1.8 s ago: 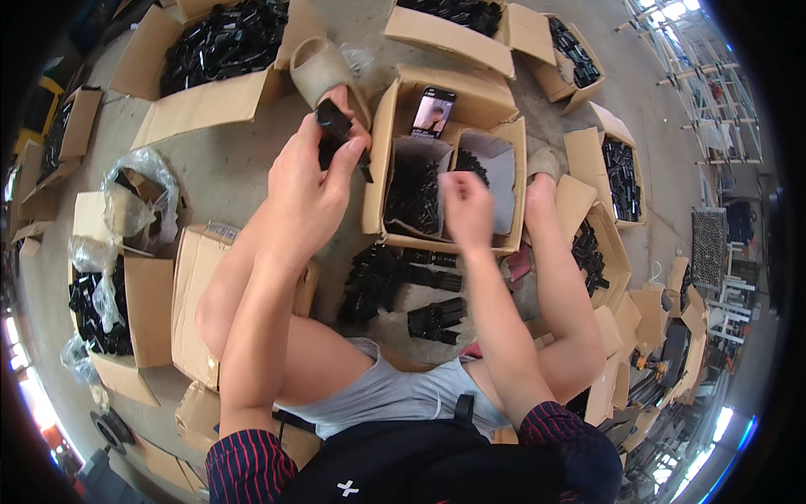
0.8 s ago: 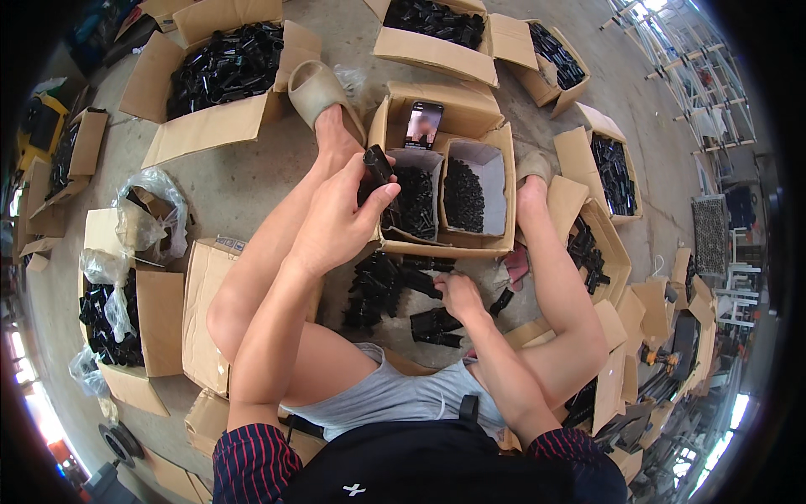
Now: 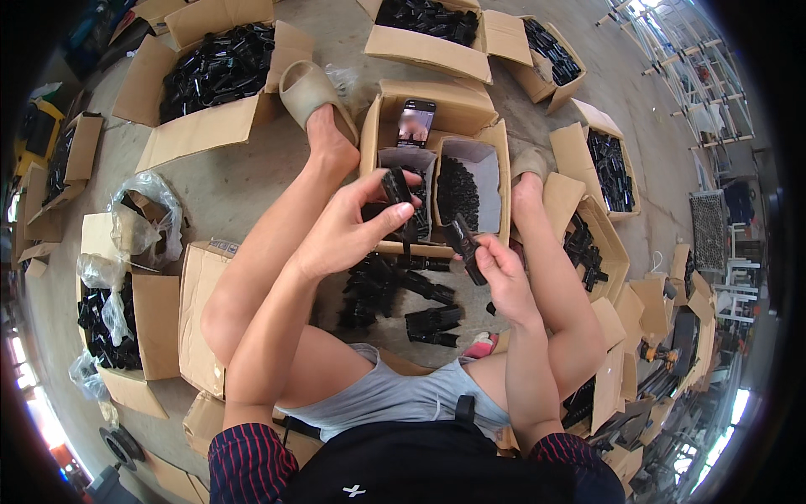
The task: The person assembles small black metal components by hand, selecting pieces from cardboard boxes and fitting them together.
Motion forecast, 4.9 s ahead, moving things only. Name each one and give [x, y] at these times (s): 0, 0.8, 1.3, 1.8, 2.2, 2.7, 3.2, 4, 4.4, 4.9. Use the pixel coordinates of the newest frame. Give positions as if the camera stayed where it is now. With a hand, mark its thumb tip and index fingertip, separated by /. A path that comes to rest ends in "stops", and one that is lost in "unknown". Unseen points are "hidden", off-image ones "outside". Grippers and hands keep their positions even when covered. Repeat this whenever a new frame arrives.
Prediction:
black metal tube joint: [398, 195] [440, 229] [439, 227] [322, 145] [323, 145] [330, 147] [342, 154] [380, 190] [397, 202] [399, 199]
black metal hinge arm: [466, 248] [456, 254] [410, 217] [348, 170] [353, 178] hidden hidden [407, 230] [419, 242] hidden
left hand: [419, 213]/[423, 189] [448, 254]/[452, 222] [446, 252]/[446, 225] [349, 162]/[342, 138] [344, 164]/[336, 135] [350, 164]/[346, 144] [359, 172]/[354, 152] [386, 192]/[392, 177] [403, 206]/[408, 193] [406, 201]/[406, 200]
right hand: [479, 251]/[467, 254] [443, 261]/[457, 228] [433, 263]/[452, 221] [434, 186]/[433, 176] [407, 170]/[403, 170] [410, 175]/[405, 171] [395, 182]/[396, 175] [430, 198]/[424, 180] [428, 204]/[431, 192] [400, 224]/[412, 201]

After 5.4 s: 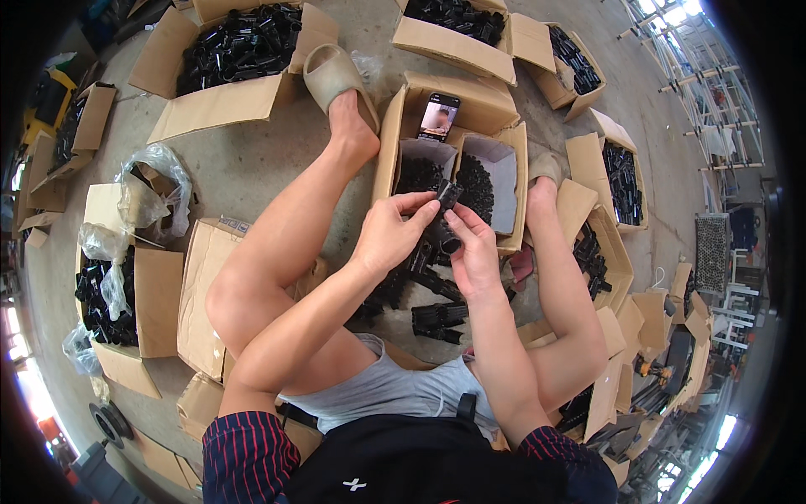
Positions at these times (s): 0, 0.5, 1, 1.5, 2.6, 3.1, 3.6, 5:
left hand: [435, 204]/[431, 197] [427, 212]/[437, 221] [430, 218]/[435, 226] [429, 215]/[432, 222] [435, 220]/[429, 214] [435, 223]/[429, 217] [435, 221]/[429, 215] [440, 228]/[433, 221]
right hand: [450, 213]/[447, 201] [468, 195]/[467, 191] [465, 205]/[468, 197] [468, 194]/[471, 191] [448, 221]/[452, 220] stops

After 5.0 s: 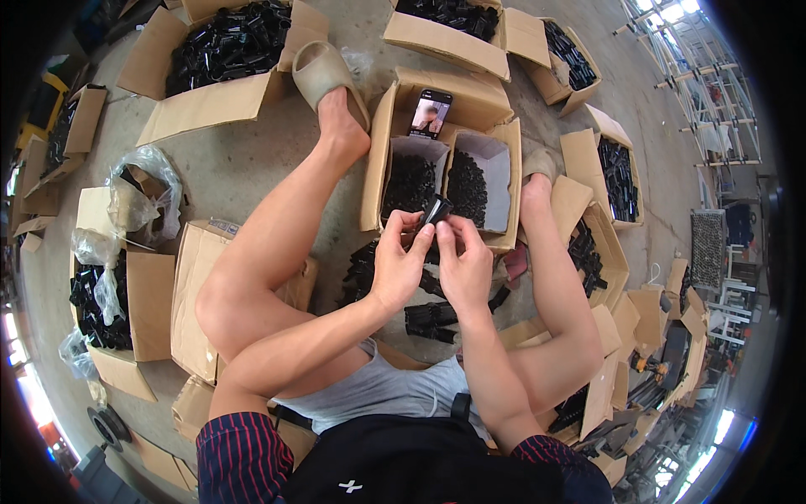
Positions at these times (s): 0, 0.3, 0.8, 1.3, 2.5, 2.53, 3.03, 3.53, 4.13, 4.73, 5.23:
black metal tube joint: [433, 215] [435, 217] [437, 218] [437, 215] [466, 233] [466, 233] [461, 234] [332, 122] [366, 166] [378, 201] [384, 213]
left hand: [431, 227]/[423, 221] [431, 230]/[425, 223] [433, 231]/[426, 225] [433, 227]/[428, 220] [464, 270]/[465, 244] [463, 271]/[465, 245] [458, 273]/[460, 251] [324, 166]/[312, 118] [336, 198]/[338, 142] [357, 223]/[360, 162] [364, 227]/[370, 163]
right hand: [442, 226]/[446, 224] [443, 233]/[448, 230] [443, 233]/[445, 232] [439, 237]/[442, 227] [489, 243]/[492, 227] [489, 243]/[492, 228] [484, 243]/[487, 228] [428, 158]/[423, 151] [417, 170]/[415, 167] [392, 195]/[394, 185] [385, 212]/[383, 208]

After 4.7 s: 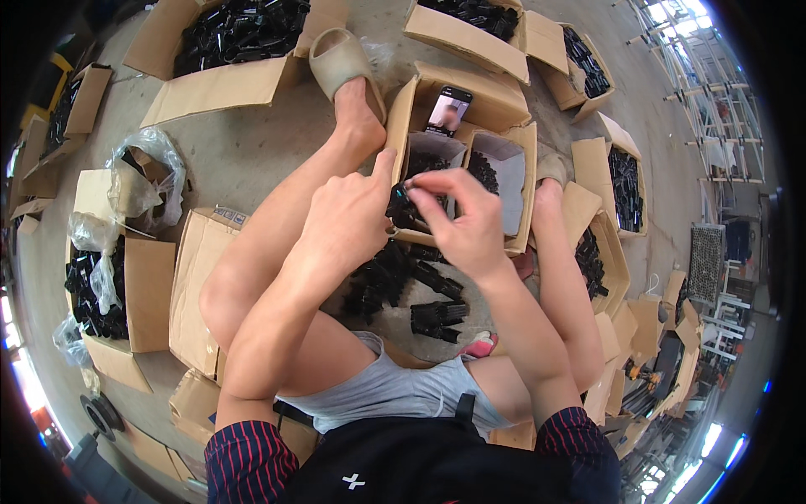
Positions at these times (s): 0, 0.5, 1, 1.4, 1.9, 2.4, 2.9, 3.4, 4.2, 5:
black metal tube joint: [401, 199] [407, 211] [415, 182] [432, 134] [447, 187] [448, 189] [448, 190] [452, 194] stops
left hand: [377, 220]/[384, 157] [384, 224]/[395, 158] [385, 213]/[383, 168] [418, 161]/[432, 159] [443, 209]/[452, 207] [444, 214]/[455, 209] [448, 221]/[454, 211] [452, 225]/[455, 217] stops
right hand: [419, 194]/[422, 184] [408, 211]/[407, 206] [469, 173]/[469, 165] [488, 206]/[486, 199] [487, 198]/[488, 196] [473, 202]/[474, 191] [458, 209]/[457, 206] [460, 217]/[461, 216] [462, 221]/[460, 221] [463, 223]/[460, 217]

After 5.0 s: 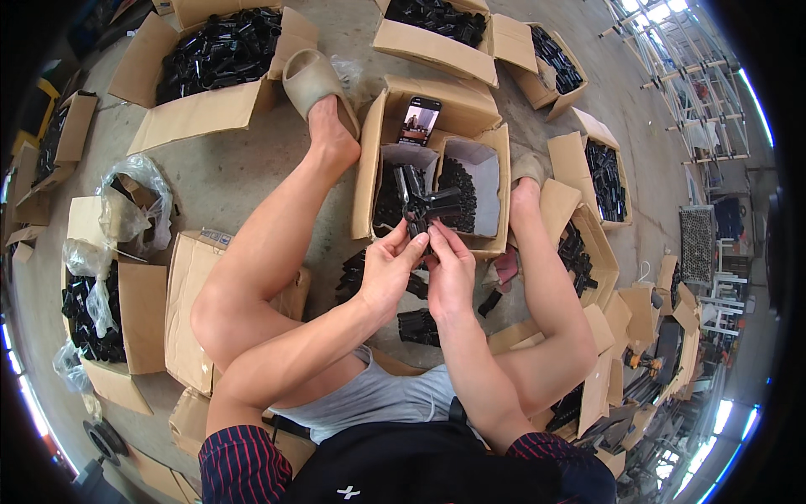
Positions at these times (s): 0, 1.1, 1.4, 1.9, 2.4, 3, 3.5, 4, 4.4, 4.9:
black metal tube joint: [422, 203] [423, 205] [421, 206] [432, 217] [514, 247] hidden hidden hidden hidden hidden
black metal tube joint: hidden hidden hidden hidden hidden hidden hidden [374, 272] [380, 273] [470, 267]
left hand: [424, 236]/[428, 226] [423, 237]/[428, 226] [424, 239]/[427, 228] [431, 251]/[432, 236] [447, 272]/[442, 260] [429, 253]/[436, 260] [405, 206]/[413, 208] [382, 177]/[392, 179] [394, 188]/[403, 190] [462, 280]/[471, 280]
right hand: [434, 227]/[431, 222] [433, 226]/[430, 220] [432, 228]/[430, 225] [463, 228]/[460, 219] [537, 251]/[538, 250] [524, 272]/[524, 266] [418, 295]/[422, 284] [377, 274]/[383, 261] [384, 279]/[391, 270] [486, 277]/[490, 265]

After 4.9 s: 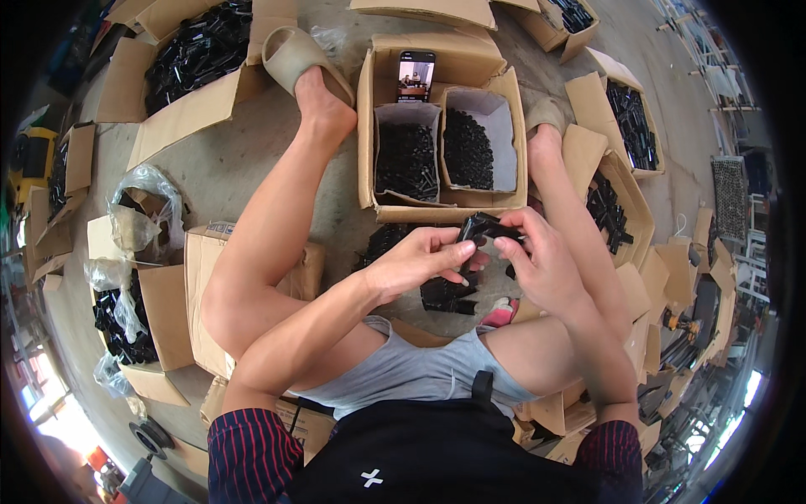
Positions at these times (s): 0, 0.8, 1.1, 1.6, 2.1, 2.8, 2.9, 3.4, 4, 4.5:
black metal tube joint: [482, 231] [468, 233] [466, 229] [463, 234] [461, 237] [459, 234] [460, 233] [305, 111] [302, 112] [384, 152]
left hand: [473, 247]/[487, 246] [446, 226]/[460, 228] [451, 229]/[462, 223] [456, 246]/[464, 240] [458, 252]/[464, 245] [460, 251]/[461, 245] [462, 251]/[462, 244] [298, 120]/[310, 116] [296, 118]/[309, 116] [385, 154]/[388, 157]
right hand: [502, 241]/[506, 227] [494, 232]/[500, 219] [497, 224]/[498, 212] [492, 232]/[494, 218] [490, 234]/[494, 219] [490, 232]/[493, 219] [490, 234]/[492, 221] [462, 184]/[457, 177] [403, 153]/[397, 140] [464, 172]/[461, 152]

